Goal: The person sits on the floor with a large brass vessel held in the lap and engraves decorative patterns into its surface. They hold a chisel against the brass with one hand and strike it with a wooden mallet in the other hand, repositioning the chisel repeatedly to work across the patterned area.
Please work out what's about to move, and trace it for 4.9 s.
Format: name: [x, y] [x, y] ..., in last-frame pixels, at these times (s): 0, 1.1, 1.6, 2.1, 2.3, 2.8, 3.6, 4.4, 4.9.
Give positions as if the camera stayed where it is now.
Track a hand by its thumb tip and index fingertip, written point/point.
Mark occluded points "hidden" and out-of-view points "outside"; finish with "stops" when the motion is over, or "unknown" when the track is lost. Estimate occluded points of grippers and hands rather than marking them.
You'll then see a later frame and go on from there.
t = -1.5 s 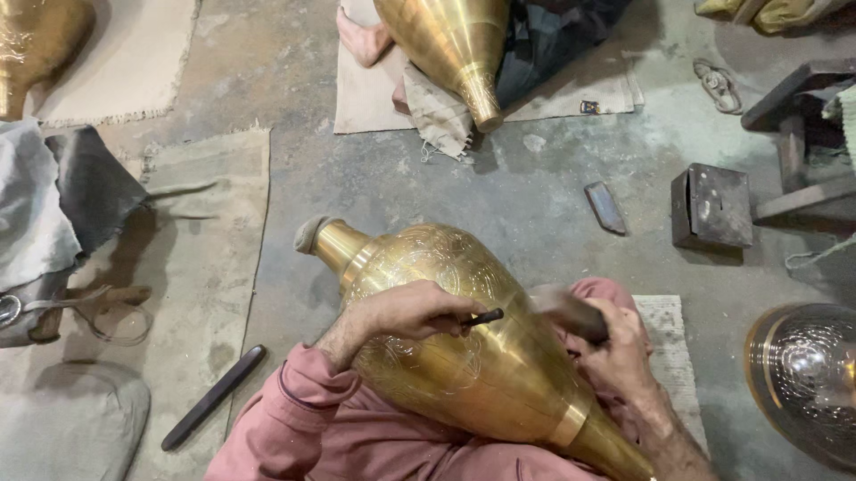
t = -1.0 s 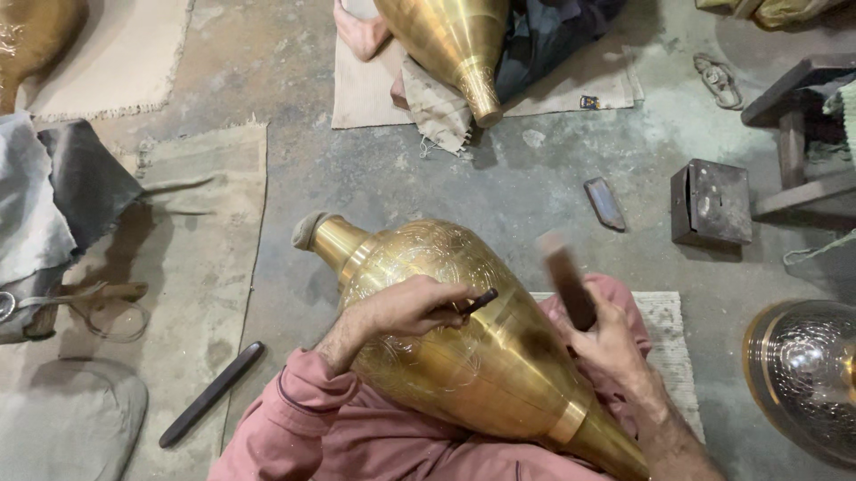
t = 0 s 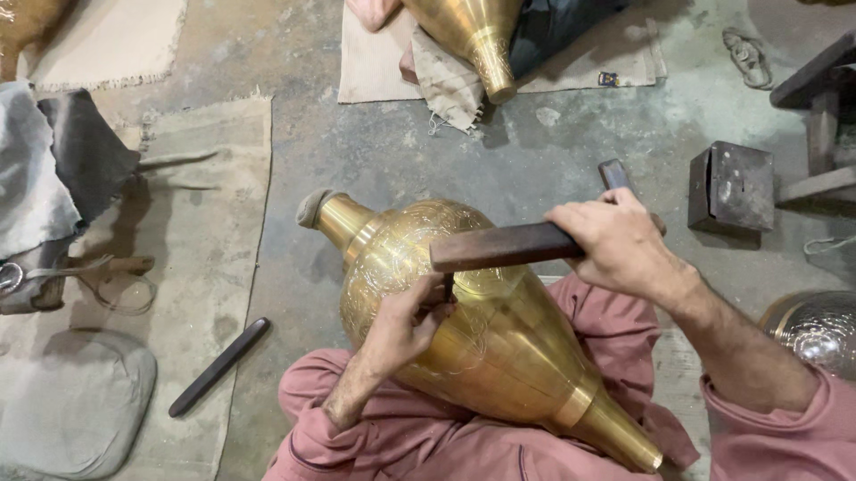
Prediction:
small dark metal chisel: [448, 286] [458, 275] [451, 269] [452, 271] [454, 271] [463, 277] [477, 289] [490, 314] [497, 336]
flat wooden mallet: [511, 246] [543, 281] [510, 191] [478, 221] [508, 194] [493, 240] [579, 253] [555, 310] [584, 345]
left hand: [447, 308]/[444, 276] [456, 297]/[460, 265] [452, 293]/[450, 262] [452, 297]/[450, 264] [452, 298]/[451, 267] [459, 303]/[459, 279] [465, 312]/[480, 281] [468, 323]/[497, 309] [467, 339]/[499, 331]
right hand: [569, 254]/[553, 229] [582, 321]/[574, 287] [518, 244]/[525, 225] [508, 242]/[506, 213] [516, 240]/[521, 223] [531, 248]/[528, 227] [564, 278]/[568, 255] [566, 312]/[582, 290] [573, 336]/[584, 320]

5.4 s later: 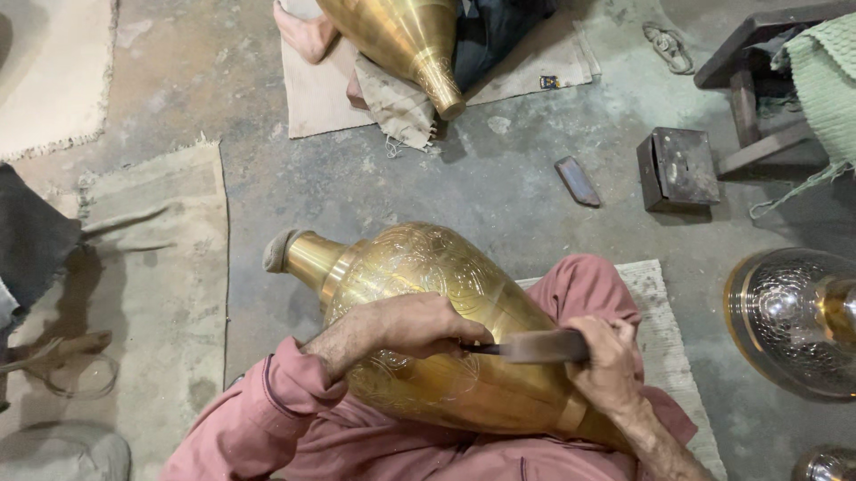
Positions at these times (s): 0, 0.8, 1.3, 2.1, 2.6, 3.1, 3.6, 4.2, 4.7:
small dark metal chisel: [483, 349] [424, 297] [426, 295] [427, 296] [430, 299] [436, 302] stops
flat wooden mallet: [547, 347] [519, 283] [461, 242] [438, 234] [457, 216] [465, 220] [467, 206] [460, 260] [472, 258]
left hand: [459, 357]/[490, 343] [437, 320]/[421, 289] [437, 318]/[422, 290] [436, 321]/[422, 288] [437, 324]/[422, 291] [440, 328]/[430, 294] stops
right hand: [557, 333]/[569, 318] [559, 315]/[549, 271] [519, 244]/[509, 221] [489, 244]/[481, 224] [499, 243]/[495, 222] [505, 254]/[502, 227] [497, 252]/[488, 217] [499, 254]/[495, 233] [523, 265]/[518, 245]

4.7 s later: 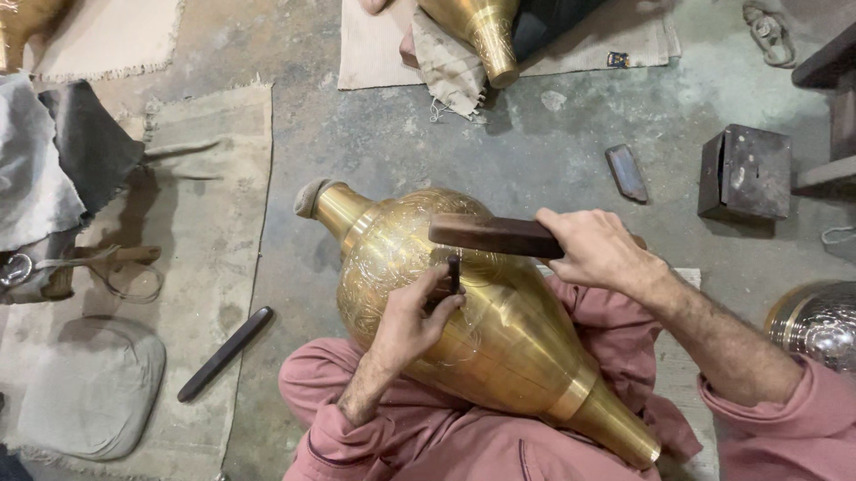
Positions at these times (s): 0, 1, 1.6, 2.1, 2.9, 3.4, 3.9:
small dark metal chisel: [453, 275] [480, 298] [508, 314] [505, 323] [453, 283] [429, 284] [487, 287]
flat wooden mallet: [498, 235] [543, 281] [561, 307] [571, 329] [521, 212] [500, 221] [564, 291]
left hand: [458, 301]/[448, 269] [463, 312]/[496, 288] [480, 328]/[516, 311] [478, 325]/[508, 321] [453, 308]/[448, 277] [441, 303]/[437, 282] [472, 310]/[493, 282]
right hand: [550, 251]/[548, 230] [566, 295]/[579, 266] [591, 334]/[596, 311] [577, 315]/[595, 304] [564, 246]/[554, 226] [552, 235]/[547, 216] [589, 322]/[599, 300]

